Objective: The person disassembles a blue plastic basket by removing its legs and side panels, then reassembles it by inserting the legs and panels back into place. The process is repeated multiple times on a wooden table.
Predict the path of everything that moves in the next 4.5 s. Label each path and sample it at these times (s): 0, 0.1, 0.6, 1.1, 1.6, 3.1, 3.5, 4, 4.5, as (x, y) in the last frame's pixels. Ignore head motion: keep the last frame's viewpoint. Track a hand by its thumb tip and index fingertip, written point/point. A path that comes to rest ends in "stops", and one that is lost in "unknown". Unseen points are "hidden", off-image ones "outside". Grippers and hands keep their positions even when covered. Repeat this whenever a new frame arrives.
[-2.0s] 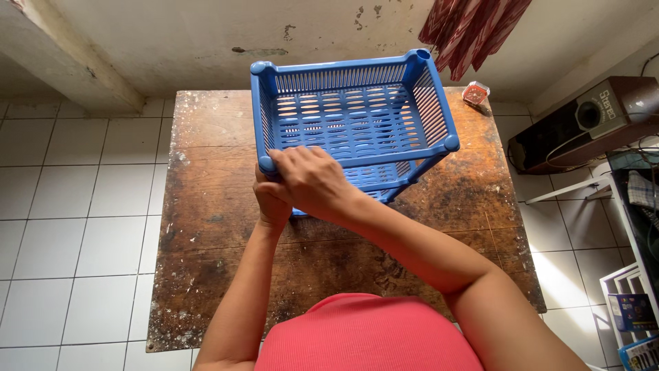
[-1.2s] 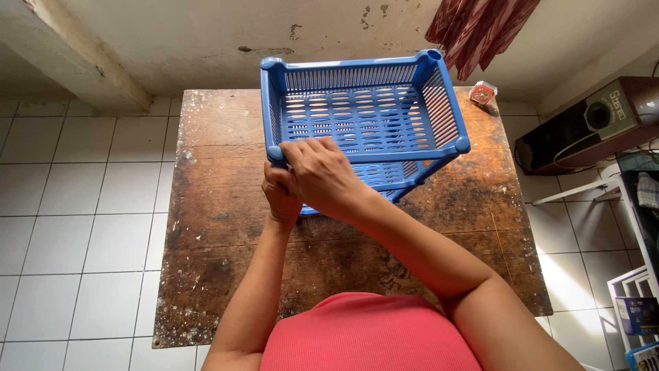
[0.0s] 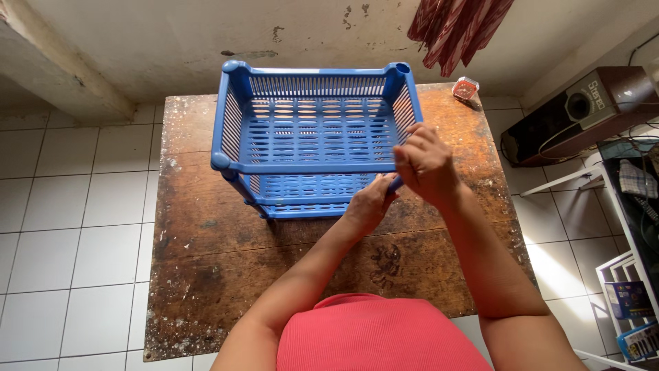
left hand: (401, 192)/(395, 173) (400, 192)/(394, 170) (399, 189)/(394, 167) (398, 190)/(394, 171) (399, 191)/(395, 171) (400, 193)/(397, 170) (380, 222)/(366, 172) (332, 217)/(315, 193) (327, 208)/(314, 198)
right hand: (392, 146)/(405, 164) (392, 142)/(407, 160) (383, 75)/(400, 57) (385, 78)/(397, 60) (387, 79)/(396, 61) (391, 76)/(395, 52) (290, 84)/(276, 47) (234, 99)/(218, 83) (241, 98)/(222, 85)

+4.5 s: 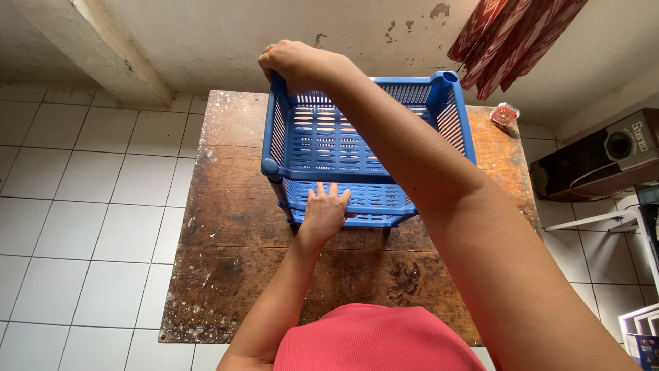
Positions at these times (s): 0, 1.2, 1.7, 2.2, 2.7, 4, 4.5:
blue plastic basket tray: (362, 134) (360, 131) (365, 128) hidden hidden (480, 199) (476, 195)
blue plastic basket rack: (348, 198) (343, 195) (346, 193) (347, 178) (353, 166) (348, 173) (347, 181)
blue plastic tube leg: (431, 192) (431, 192) (431, 192) (431, 192) (431, 192) (431, 194) (427, 208)
left hand: (354, 209)/(343, 198) (226, 129)/(229, 124) (285, 99)/(282, 93) (280, 98)/(280, 84) (211, 153)/(205, 138) (350, 211)/(346, 202) (354, 225)/(346, 205)

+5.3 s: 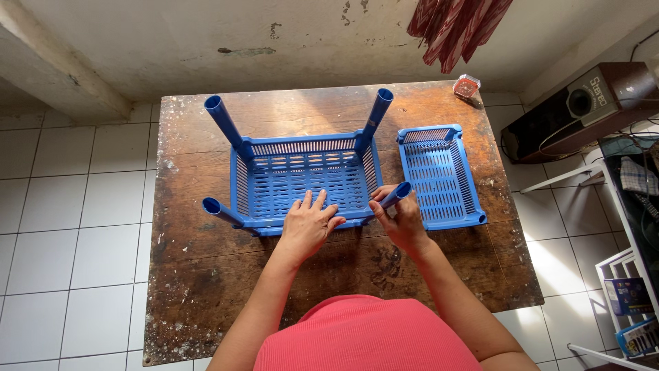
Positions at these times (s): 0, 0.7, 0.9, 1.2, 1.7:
blue plastic tube leg: (392, 197) (396, 193) (393, 190) (409, 155) (390, 190)
right hand: (372, 204)/(378, 201) (374, 186)/(380, 200) (377, 182)/(381, 192) (404, 177)/(412, 166) (394, 209)/(398, 197)

